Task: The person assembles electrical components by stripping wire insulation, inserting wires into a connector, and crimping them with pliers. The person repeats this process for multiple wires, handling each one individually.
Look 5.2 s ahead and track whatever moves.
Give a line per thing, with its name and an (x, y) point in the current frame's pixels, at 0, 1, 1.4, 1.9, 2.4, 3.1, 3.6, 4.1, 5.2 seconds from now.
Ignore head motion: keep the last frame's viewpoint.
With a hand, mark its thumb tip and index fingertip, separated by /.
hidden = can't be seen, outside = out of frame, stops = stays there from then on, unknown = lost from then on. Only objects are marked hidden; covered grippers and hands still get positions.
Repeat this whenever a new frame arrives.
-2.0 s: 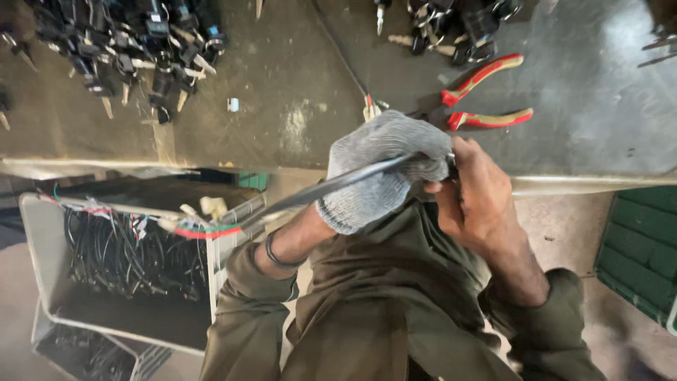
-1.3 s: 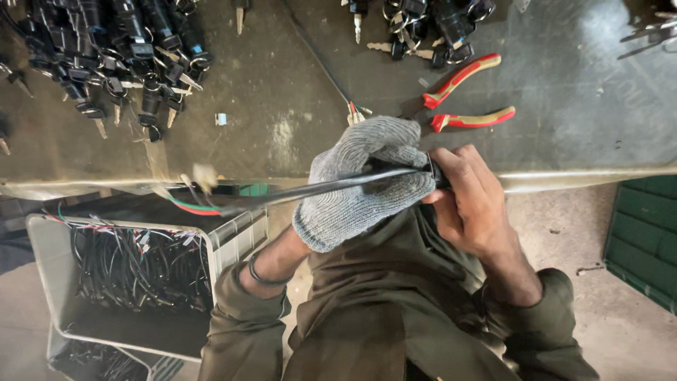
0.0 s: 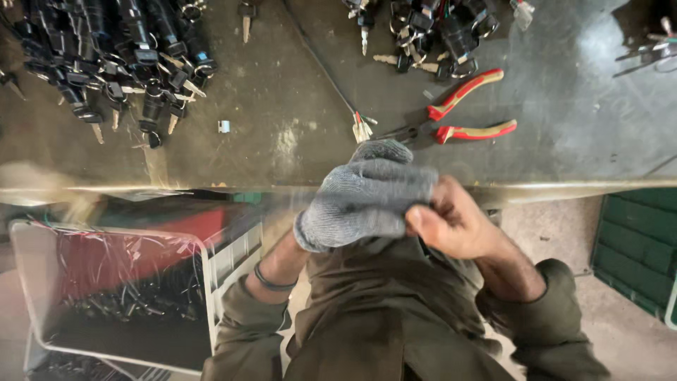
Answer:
red and yellow pliers: (444, 122) (473, 127) (446, 166) (440, 165) (449, 181) (451, 198) (460, 126) (482, 114) (482, 114)
ignition switch with cable: (407, 199) (402, 141) (424, 178) (420, 182) (426, 175) (431, 199) (283, 146) hidden hidden
left hand: (399, 231)/(417, 195) (379, 172)/(391, 147) (398, 191)/(406, 144) (423, 214)/(400, 137) (423, 203)/(404, 146) (421, 240)/(424, 166) (315, 148)/(270, 85) (362, 122)/(344, 60) (445, 154)/(456, 106)
right hand: (413, 211)/(394, 196) (450, 147)/(485, 115) (433, 171)/(433, 158) (429, 170)/(431, 145) (438, 178)/(448, 163) (426, 178)/(434, 162) (428, 150)/(477, 100) unknown

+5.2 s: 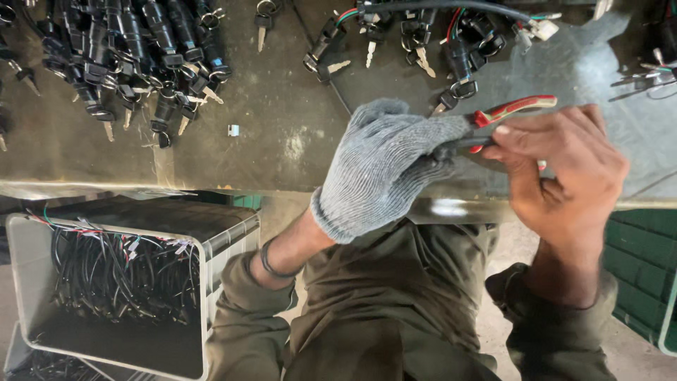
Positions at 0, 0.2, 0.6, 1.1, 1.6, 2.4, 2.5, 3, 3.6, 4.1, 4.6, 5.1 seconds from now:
ignition switch with cable: (465, 143) (443, 168) (389, 189) (387, 151) (400, 161) (393, 170) (396, 161) (402, 180) (404, 182) (413, 175) (383, 208) (379, 137)
left hand: (447, 167)/(459, 121) (417, 195)/(438, 145) (379, 189)/(380, 184) (391, 162)/(384, 135) (391, 173)/(385, 155) (421, 193)/(412, 155) (423, 193)/(416, 151) (417, 200)/(401, 157) (425, 199)/(399, 145) (436, 210)/(441, 180) (407, 236)/(417, 217) (383, 155)/(394, 128)
right hand: (498, 139)/(507, 136) (474, 161)/(483, 165) (560, 159)/(597, 138) (413, 181)/(418, 140) (434, 184)/(442, 159) (418, 190)/(431, 162) (424, 188)/(433, 160) (436, 189)/(433, 165) (424, 193)/(427, 168) (440, 201)/(425, 189) (414, 225)/(391, 204) (412, 183)/(437, 135)

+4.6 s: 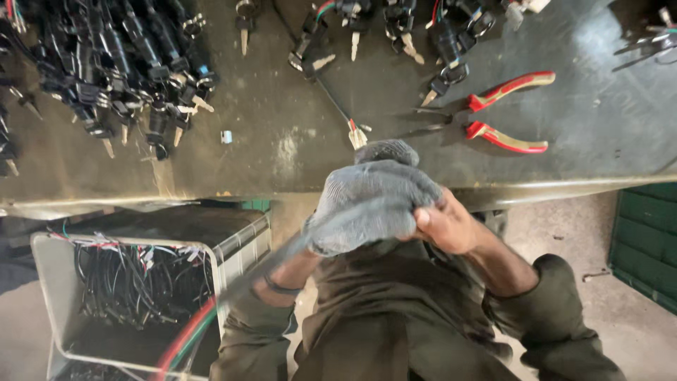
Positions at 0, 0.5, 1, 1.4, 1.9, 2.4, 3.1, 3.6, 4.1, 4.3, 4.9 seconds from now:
red and yellow pliers: (480, 116) (480, 116) (559, 128) (449, 173) (443, 172) (452, 182) (457, 191) (511, 106) (511, 101) stops
ignition switch with cable: (386, 201) (375, 129) (428, 164) (424, 186) (411, 171) (424, 169) (434, 195) (196, 98) (193, 52) stops
ignition switch with cable: hidden hidden hidden hidden hidden hidden hidden hidden outside (370, 99) (422, 155)
left hand: (409, 230)/(418, 209) (380, 149)/(390, 120) (424, 197)/(418, 156) (425, 217)/(416, 156) (425, 205)/(400, 137) (403, 194)/(408, 152) (429, 237)/(435, 165) (263, 104)/(206, 49) (358, 35)/(348, 8) (372, 122)/(365, 76) (411, 185)/(406, 130)
right hand: (420, 215)/(396, 196) (414, 174)/(436, 122) (527, 147)/(516, 133) (434, 176)/(447, 155) (430, 177)/(434, 151) (443, 184)/(458, 167) (412, 183)/(427, 162) (453, 137)/(521, 94) (462, 115)/(519, 70) (422, 112)/(440, 73) (442, 155)/(458, 144)

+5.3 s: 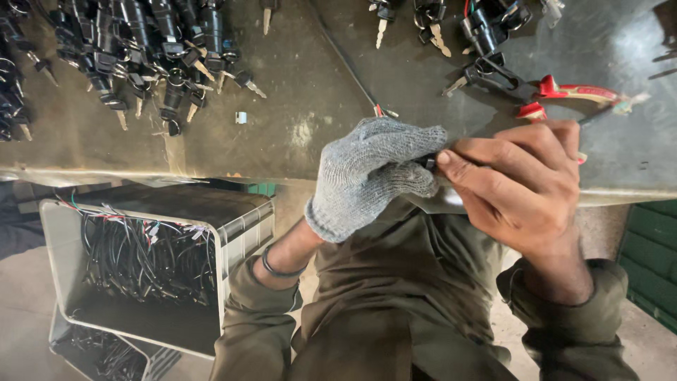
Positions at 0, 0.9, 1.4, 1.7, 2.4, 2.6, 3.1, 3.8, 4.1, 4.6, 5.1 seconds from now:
ignition switch with cable: (432, 162) (458, 189) (373, 131) (392, 151) (409, 184) (410, 184) (413, 168) (421, 148) (415, 197) (403, 235) (419, 135)
left hand: (428, 187)/(430, 133) (426, 214)/(422, 167) (348, 137)/(394, 114) (404, 163)/(382, 122) (423, 195)/(409, 175) (411, 182)/(409, 166) (431, 181)/(413, 157) (431, 185)/(420, 132) (433, 226)/(449, 175) (415, 257)/(433, 226) (423, 168)/(431, 127)
right hand: (448, 162)/(454, 165) (446, 205)/(491, 171) (445, 171)/(460, 119) (411, 183)/(418, 151) (436, 180)/(438, 152) (427, 189)/(436, 156) (432, 180)/(439, 148) (444, 174)/(430, 163) (438, 185)/(425, 181) (438, 236)/(422, 228) (439, 182)/(455, 142)

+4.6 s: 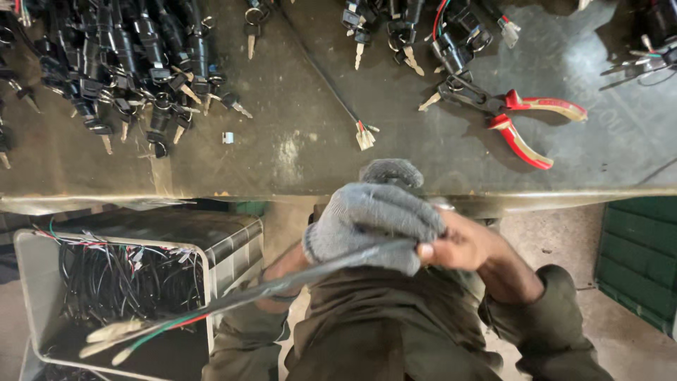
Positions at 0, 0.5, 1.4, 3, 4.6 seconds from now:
red and yellow pliers: (510, 112) (510, 112) (453, 175) (440, 191) (505, 108)
ignition switch with cable: (391, 246) (400, 148) (434, 184) (432, 186) (175, 49)
left hand: (404, 266)/(419, 234) (406, 179)/(411, 140) (409, 193)/(425, 153) (424, 227)/(416, 158) (422, 147)/(424, 95)
right hand: (425, 245)/(409, 238) (422, 192)/(435, 154) (432, 173)/(446, 154) (412, 192)/(430, 174) outside

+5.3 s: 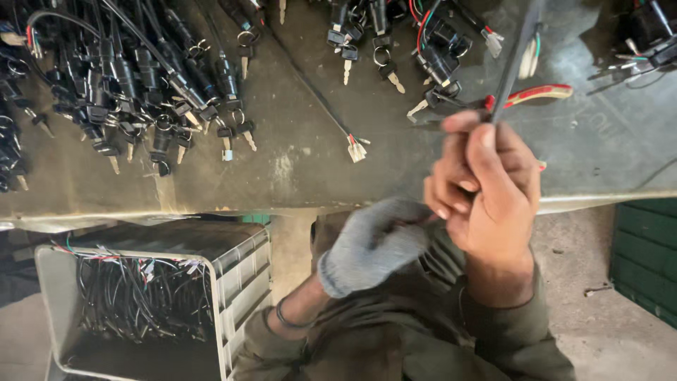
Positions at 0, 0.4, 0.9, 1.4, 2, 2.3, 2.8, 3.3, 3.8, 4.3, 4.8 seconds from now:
ignition switch with cable: (471, 175) (364, 255) (393, 203) (417, 221) (390, 156) (394, 178) (407, 173) (426, 152) (412, 170) (404, 176) (422, 172)
left hand: (416, 238)/(421, 216) (390, 185)/(410, 175) (351, 209)/(374, 190) (482, 274)/(483, 244) (385, 184)/(400, 164) (399, 190)/(392, 166) (423, 186)/(403, 136) (418, 185)/(410, 141) (421, 215)/(431, 173) (428, 216)/(432, 204) (411, 195)/(413, 165)
right hand: (483, 130)/(442, 131) (348, 322)/(332, 296) (386, 218)/(379, 205) (509, 284)/(475, 237) (436, 161)/(412, 159) (425, 179)/(419, 153) (449, 179)/(436, 149) (440, 176)/(435, 158) (434, 194)/(433, 197) (445, 207)/(434, 167) (478, 145)/(532, 93)

